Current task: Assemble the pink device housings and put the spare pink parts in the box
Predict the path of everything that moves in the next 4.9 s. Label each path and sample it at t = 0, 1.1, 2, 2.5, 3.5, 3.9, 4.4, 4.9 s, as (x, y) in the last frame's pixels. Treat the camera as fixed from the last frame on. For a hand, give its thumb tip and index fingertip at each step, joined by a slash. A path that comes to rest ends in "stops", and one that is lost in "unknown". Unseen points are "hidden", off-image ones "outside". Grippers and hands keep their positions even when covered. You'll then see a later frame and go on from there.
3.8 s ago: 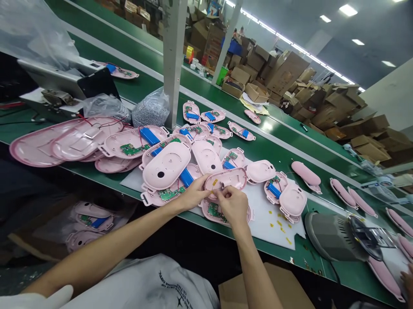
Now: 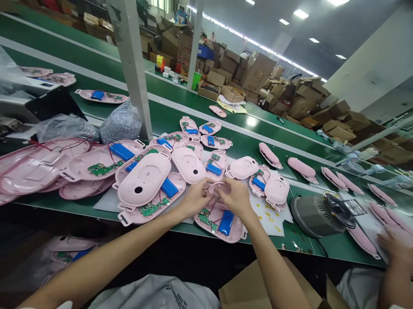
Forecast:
pink oval cover with wires: (219, 192) (223, 189) (217, 197) (219, 198) (216, 190) (221, 187) (215, 185) (217, 195)
left hand: (219, 195)/(217, 187) (215, 188)/(207, 188) (212, 195)/(216, 193) (211, 195)/(215, 195) (207, 184)/(202, 180) (208, 188)/(209, 182) (202, 187)/(206, 185) (209, 205)/(209, 191)
right hand: (220, 190)/(220, 187) (336, 205)/(327, 206) (216, 189)/(217, 192) (217, 187)/(227, 187) (327, 197)/(322, 204) (213, 199)/(207, 202) (204, 197)/(203, 202) (213, 200)/(222, 207)

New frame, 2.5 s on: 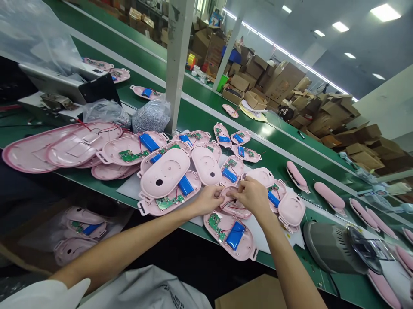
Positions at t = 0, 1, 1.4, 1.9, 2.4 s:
pink oval cover with wires: (234, 203) (232, 195) (240, 194) (233, 190) (234, 201)
left hand: (227, 200)/(230, 200) (225, 188)/(219, 182) (226, 191)/(226, 185) (221, 189)/(223, 188) (225, 209)/(226, 195)
right hand: (233, 192)/(243, 195) (354, 229)/(347, 235) (232, 204)/(224, 206) (221, 200)/(218, 204) (229, 205)/(236, 213)

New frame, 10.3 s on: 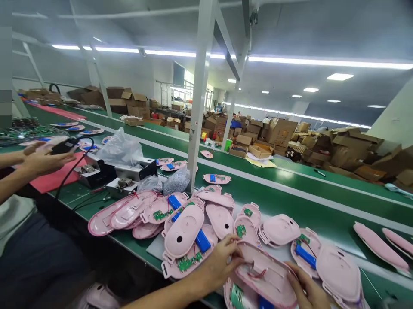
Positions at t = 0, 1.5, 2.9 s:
pink oval cover with wires: (265, 274) (258, 253) (249, 261)
left hand: (243, 262)/(244, 261) (250, 246)/(244, 246) (248, 255)/(252, 249)
right hand: (286, 272)/(282, 266) outside (248, 252)/(253, 256)

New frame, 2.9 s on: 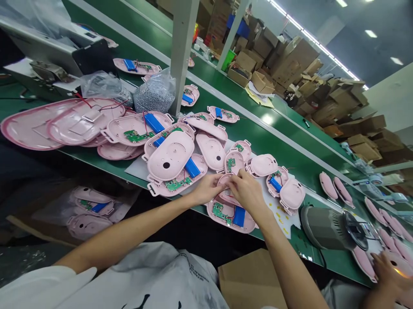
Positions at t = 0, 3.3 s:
pink oval cover with wires: (229, 188) (231, 178)
left hand: (231, 185)/(233, 180) (226, 177)/(223, 170)
right hand: (229, 182)/(232, 184) (344, 207)/(334, 206)

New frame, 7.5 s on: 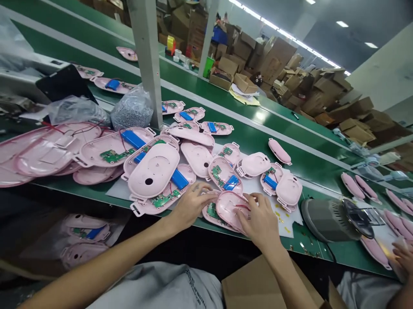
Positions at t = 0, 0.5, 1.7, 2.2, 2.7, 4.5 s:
pink oval cover with wires: (234, 209) (254, 189) (231, 189) (232, 193) (233, 197) hidden
left hand: (211, 200)/(219, 197) (212, 200)/(216, 200) (224, 183)/(220, 177) unknown
right hand: (237, 208)/(239, 199) (262, 191)/(268, 187) (223, 179)/(225, 178) (377, 225)/(366, 228) (319, 207)/(317, 208) (363, 230)/(362, 230)

